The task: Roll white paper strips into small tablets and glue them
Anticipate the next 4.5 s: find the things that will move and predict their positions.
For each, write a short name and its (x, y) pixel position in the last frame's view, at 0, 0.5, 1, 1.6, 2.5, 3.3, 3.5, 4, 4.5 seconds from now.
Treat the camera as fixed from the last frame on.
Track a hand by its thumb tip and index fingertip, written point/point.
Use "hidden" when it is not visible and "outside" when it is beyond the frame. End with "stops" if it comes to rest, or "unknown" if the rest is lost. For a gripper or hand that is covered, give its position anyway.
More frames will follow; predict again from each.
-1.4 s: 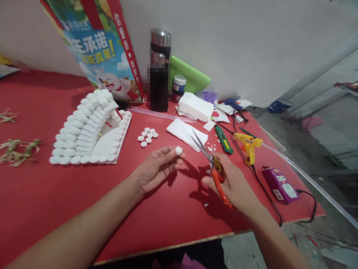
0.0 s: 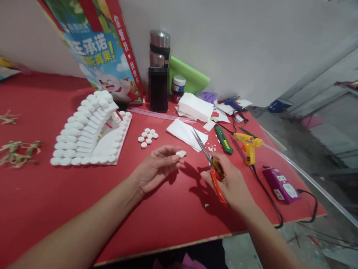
scissors with red and yellow handles: (213, 164) (218, 159) (222, 155) (225, 156) stops
right hand: (200, 172)/(207, 159) (211, 165)/(217, 156) (217, 154)/(216, 153) (184, 146)/(184, 150) (186, 150)/(182, 150) (183, 156)/(183, 156) (183, 156)/(182, 156) (183, 156)/(182, 157) (183, 156)/(185, 160)

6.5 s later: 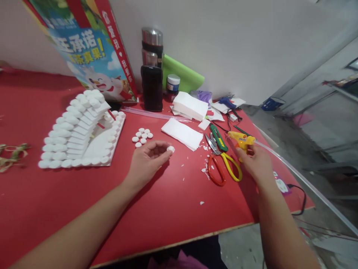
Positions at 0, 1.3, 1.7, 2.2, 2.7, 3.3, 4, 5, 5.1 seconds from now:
yellow hot glue gun: (242, 141) (192, 151) (191, 151) (191, 151) (192, 151) (190, 151) (238, 133) (239, 141) (239, 141)
small white rolled paper tablet: (171, 149) (162, 142) (162, 142) (161, 141) (162, 142) (161, 141) (164, 141) (166, 144) (169, 144)
left hand: (175, 152)/(170, 148) (165, 144)/(162, 142) (164, 145)/(162, 143) (165, 144)/(160, 141) (167, 144)/(160, 141) (165, 142)/(159, 141) (167, 142)/(161, 142) (169, 145)/(164, 145) (169, 146)/(166, 145)
right hand: (236, 148)/(240, 148) (185, 158)/(191, 169) (184, 158)/(185, 166) (184, 158)/(186, 170) (184, 157)/(183, 166) (184, 159)/(189, 171) (225, 137)/(227, 147) unknown

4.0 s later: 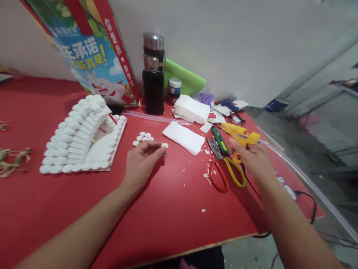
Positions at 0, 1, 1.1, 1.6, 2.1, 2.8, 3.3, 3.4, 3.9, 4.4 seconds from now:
yellow hot glue gun: (242, 138) (246, 146) stops
small white rolled paper tablet: (164, 146) (167, 149) (170, 149) (166, 149) (169, 152) (171, 155) (171, 156) stops
left hand: (168, 147)/(162, 146) (169, 150)/(165, 149) (170, 152)/(166, 150) (169, 150)/(165, 149) (172, 152)/(169, 150) (174, 154)/(173, 157) (174, 153)/(170, 160) (173, 151)/(170, 161) stops

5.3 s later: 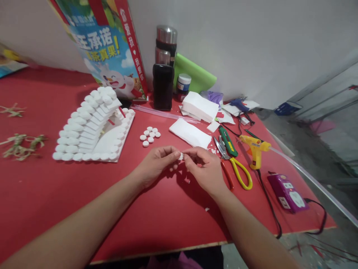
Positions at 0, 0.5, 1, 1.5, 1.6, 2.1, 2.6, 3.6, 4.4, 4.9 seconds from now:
yellow hot glue gun: (256, 147) (256, 147) (256, 147) (256, 147) (256, 147) (256, 147) (256, 147) (255, 146) (209, 153) (206, 155)
small white rolled paper tablet: (181, 156) (183, 155) (178, 152) (164, 136) (163, 136) (164, 139) (178, 153) (173, 145) stops
left hand: (184, 152)/(178, 161) (185, 157)/(183, 157) (179, 152)/(182, 153) (162, 138)/(166, 134) (161, 139)/(165, 136) (163, 141)/(164, 140) (176, 154)/(181, 151) (172, 147)/(173, 148) (173, 143)/(171, 140) (174, 143)/(172, 141)
right hand: (185, 156)/(182, 158) (188, 155)/(186, 159) (189, 148)/(191, 155) outside/(157, 221) (175, 241)/(164, 194) (186, 183)/(186, 164) (182, 171)/(190, 142) (244, 153)/(255, 161) (198, 159)/(198, 172) (195, 160)/(198, 173)

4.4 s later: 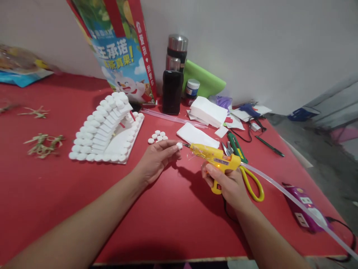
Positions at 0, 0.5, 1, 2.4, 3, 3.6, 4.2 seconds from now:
yellow hot glue gun: (218, 160) (216, 161) (216, 161) (220, 160) (283, 158) (275, 159) (268, 162)
small white rolled paper tablet: (180, 146) (180, 147) (180, 147) (177, 144) (178, 150) (178, 153) (185, 158)
left hand: (182, 148)/(180, 145) (183, 148)/(180, 145) (182, 149)/(180, 145) (177, 146)/(176, 145) (179, 150)/(177, 149) (179, 151)/(180, 154) (185, 159)/(185, 156)
right hand: (207, 166)/(206, 179) (203, 166)/(206, 180) (203, 165)/(210, 183) (207, 164)/(209, 182) (267, 153)/(260, 159) (262, 157)/(261, 162) (255, 178)/(269, 170)

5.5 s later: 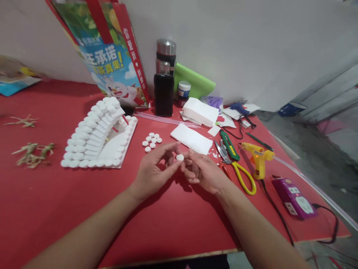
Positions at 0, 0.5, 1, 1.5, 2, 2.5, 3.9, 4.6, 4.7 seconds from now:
scissors with red and yellow handles: (230, 164) (230, 164) (230, 164) (230, 164) (230, 164) (229, 163) (202, 173) (205, 176) (205, 176)
left hand: (181, 163)/(181, 146) (183, 166)/(186, 151) (182, 164)/(185, 153) (179, 156)/(177, 151) (179, 158)/(177, 153) (177, 155)/(177, 151) (184, 164)/(182, 158) stops
right hand: (188, 150)/(182, 161) (182, 163)/(185, 163) (183, 156)/(184, 164) (193, 146)/(189, 157) (187, 151)/(186, 163) (229, 172)/(232, 164) (195, 184)/(201, 167) (198, 183)/(203, 176) (199, 184)/(204, 175)

